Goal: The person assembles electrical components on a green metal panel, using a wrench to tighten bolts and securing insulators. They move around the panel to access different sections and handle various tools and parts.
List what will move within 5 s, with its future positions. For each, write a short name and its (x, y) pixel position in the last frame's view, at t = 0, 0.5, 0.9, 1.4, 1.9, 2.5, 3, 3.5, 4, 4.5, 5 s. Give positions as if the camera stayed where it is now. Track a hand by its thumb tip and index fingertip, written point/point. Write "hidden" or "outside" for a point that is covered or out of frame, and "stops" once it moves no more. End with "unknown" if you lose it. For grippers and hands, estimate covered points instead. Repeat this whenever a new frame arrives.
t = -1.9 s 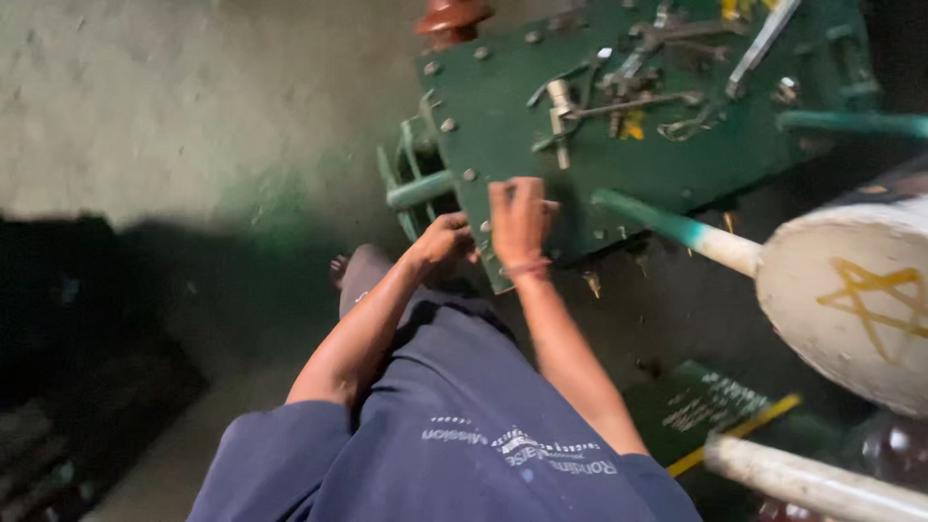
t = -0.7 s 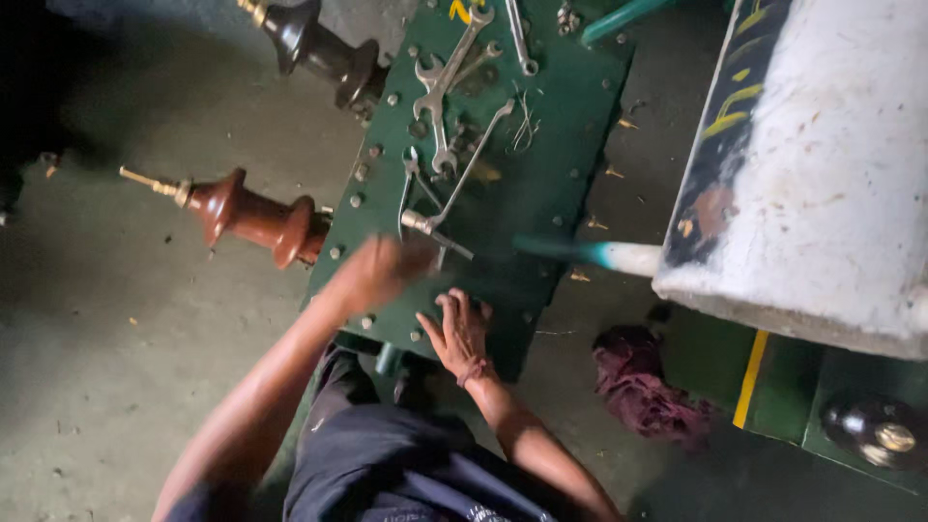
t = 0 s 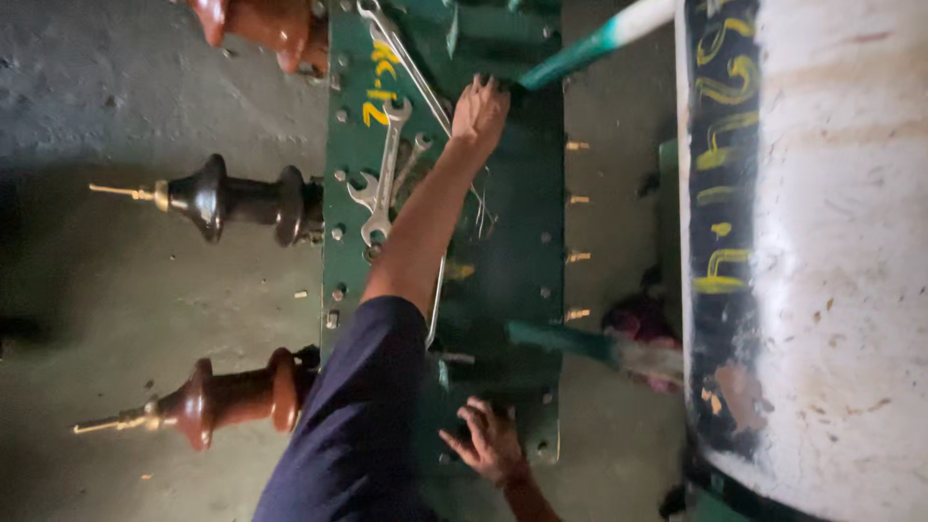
small metal nut: hidden (504, 104) (505, 256) (506, 419) hidden hidden hidden hidden hidden hidden hidden
left hand: (502, 96)/(504, 85) (510, 100)/(516, 91) (442, 323)/(448, 314) (508, 419)/(512, 410) (502, 392)/(503, 398) (502, 403)/(501, 404) (507, 382)/(505, 381) (515, 375)/(517, 374) (519, 375)/(525, 370) (468, 381)/(471, 369) (457, 426)/(449, 426)
right hand: (446, 437)/(462, 410) (447, 431)/(461, 405) (457, 407)/(475, 391) (599, 395)/(609, 388) (478, 407)/(493, 389) (463, 400)/(479, 387) (468, 385)/(485, 374) (472, 382)/(489, 372) (475, 381)/(493, 372) (476, 386)/(496, 376) (474, 395)/(489, 384)

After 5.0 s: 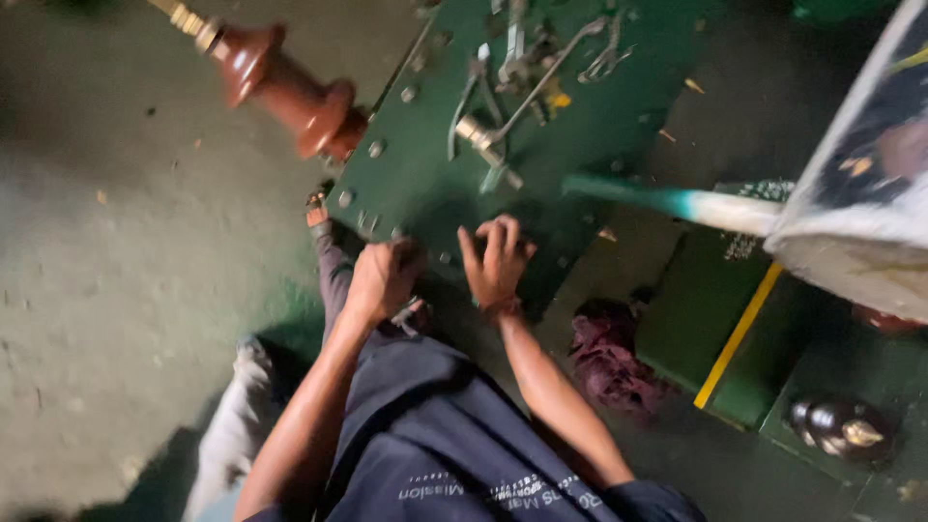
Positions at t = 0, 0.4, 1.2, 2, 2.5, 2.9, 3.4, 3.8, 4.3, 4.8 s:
left hand: (433, 248)/(423, 248) outside (623, 0)/outside (421, 258)/(423, 260) (425, 249)/(424, 249) (427, 260)/(427, 269) (429, 260)/(431, 258) (444, 263)/(448, 266) (365, 177)/(390, 192) (387, 163)/(379, 149)
right hand: (462, 234)/(482, 232) (451, 242)/(475, 236) (455, 241)/(480, 241) (495, 243)/(516, 248) (403, 188)/(430, 173) (397, 186)/(426, 171) (398, 182)/(425, 172) (403, 178)/(427, 171) (405, 181)/(429, 175) (387, 195)/(411, 187)

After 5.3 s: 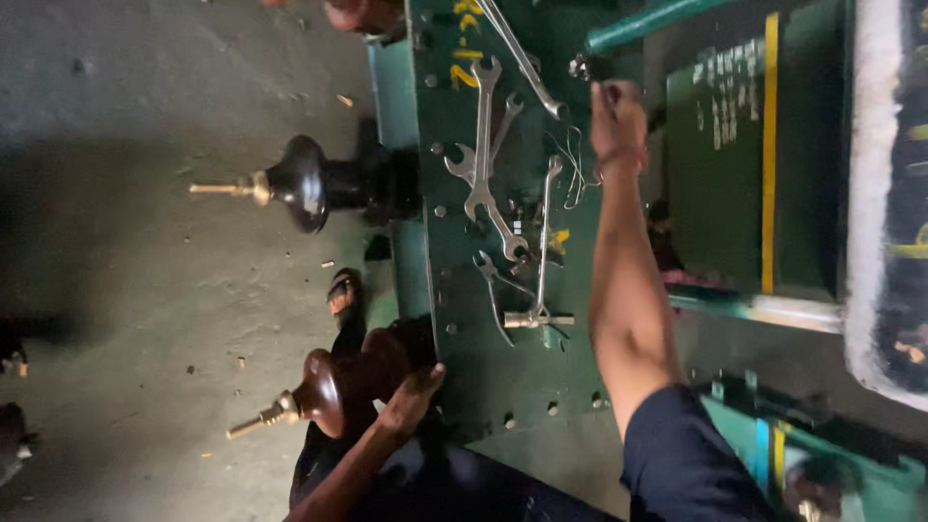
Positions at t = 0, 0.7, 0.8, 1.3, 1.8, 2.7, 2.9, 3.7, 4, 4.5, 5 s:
left hand: (439, 369)/(445, 369) (432, 407)/(439, 389) (423, 401)/(438, 388) (394, 326)/(394, 316) (398, 348)/(397, 346) (390, 347)/(396, 345) (388, 346)/(393, 350) (388, 346)/(398, 346) (386, 344)/(396, 343) (385, 345)/(387, 343) (397, 353)/(399, 357)
right hand: (600, 84)/(607, 88) (587, 277)/(607, 269) (533, 366)/(531, 367) (394, 390)/(389, 386) (396, 383)/(388, 376) (399, 376)/(395, 365) (393, 371)/(396, 362) (387, 372)/(386, 366) (390, 372)/(396, 367) (388, 375)/(390, 369) (398, 383)/(394, 379)

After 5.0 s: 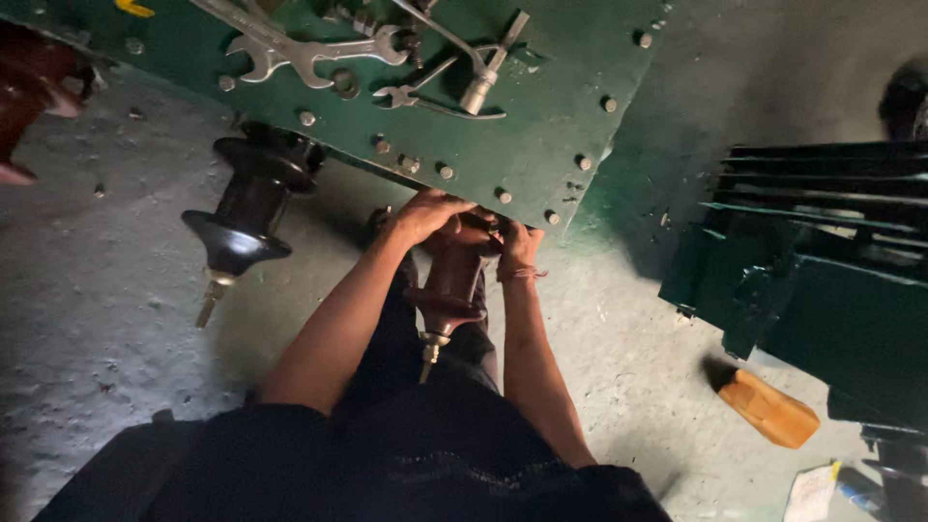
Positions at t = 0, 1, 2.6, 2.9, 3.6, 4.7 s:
left hand: (472, 202)/(480, 201) (452, 175)/(462, 172) unknown
right hand: (509, 213)/(504, 213) (532, 211)/(534, 214) (460, 269)/(476, 262) (455, 263)/(472, 259) (461, 202)/(478, 171) (476, 166)/(496, 163)

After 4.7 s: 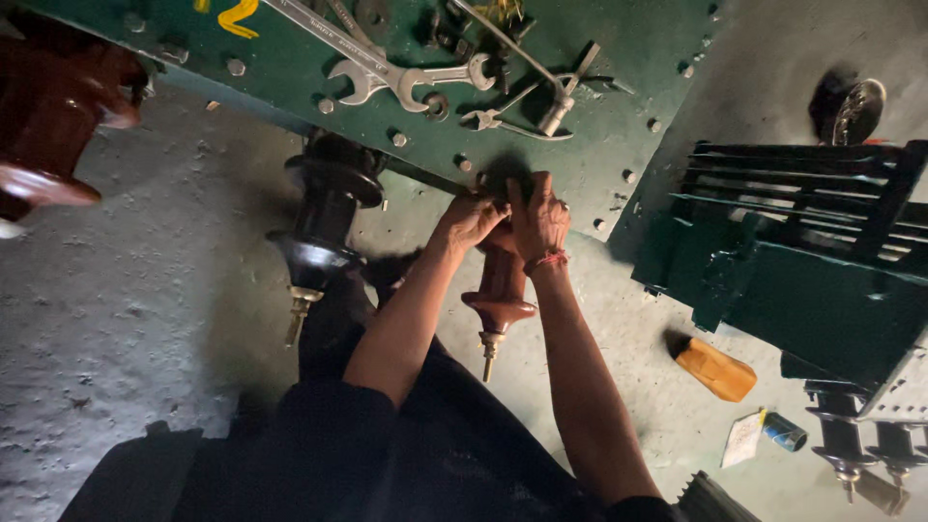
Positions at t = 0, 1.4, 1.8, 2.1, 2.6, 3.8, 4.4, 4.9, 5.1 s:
left hand: (501, 191)/(497, 169) (508, 185)/(506, 174) (506, 180)/(508, 175) (510, 185)/(507, 172) (511, 183)/(513, 179) (505, 196)/(499, 194) (507, 192)/(506, 191) (512, 186)/(509, 184) (512, 190)/(504, 180)
right hand: (513, 185)/(530, 182) (563, 153)/(553, 172) (560, 155)/(553, 173) (553, 161)/(550, 175) (552, 159)/(554, 175) (559, 151)/(557, 169) stops

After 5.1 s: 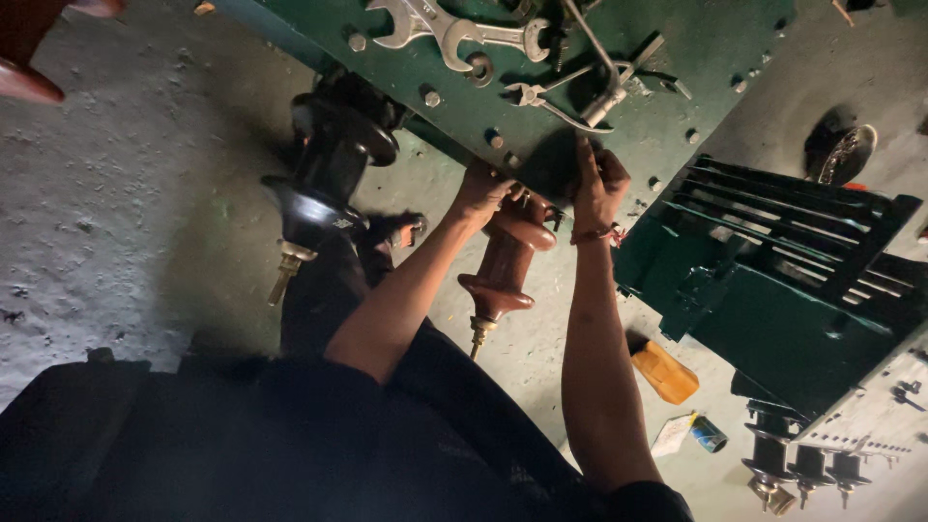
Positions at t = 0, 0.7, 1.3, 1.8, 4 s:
left hand: (523, 175)/(518, 163) (525, 176)/(514, 183) (519, 169)/(516, 157) (523, 166)/(527, 161) outside
right hand: (585, 144)/(580, 167) (585, 145)/(580, 168) (588, 144)/(584, 167) (585, 145)/(582, 172) (557, 144)/(551, 154)

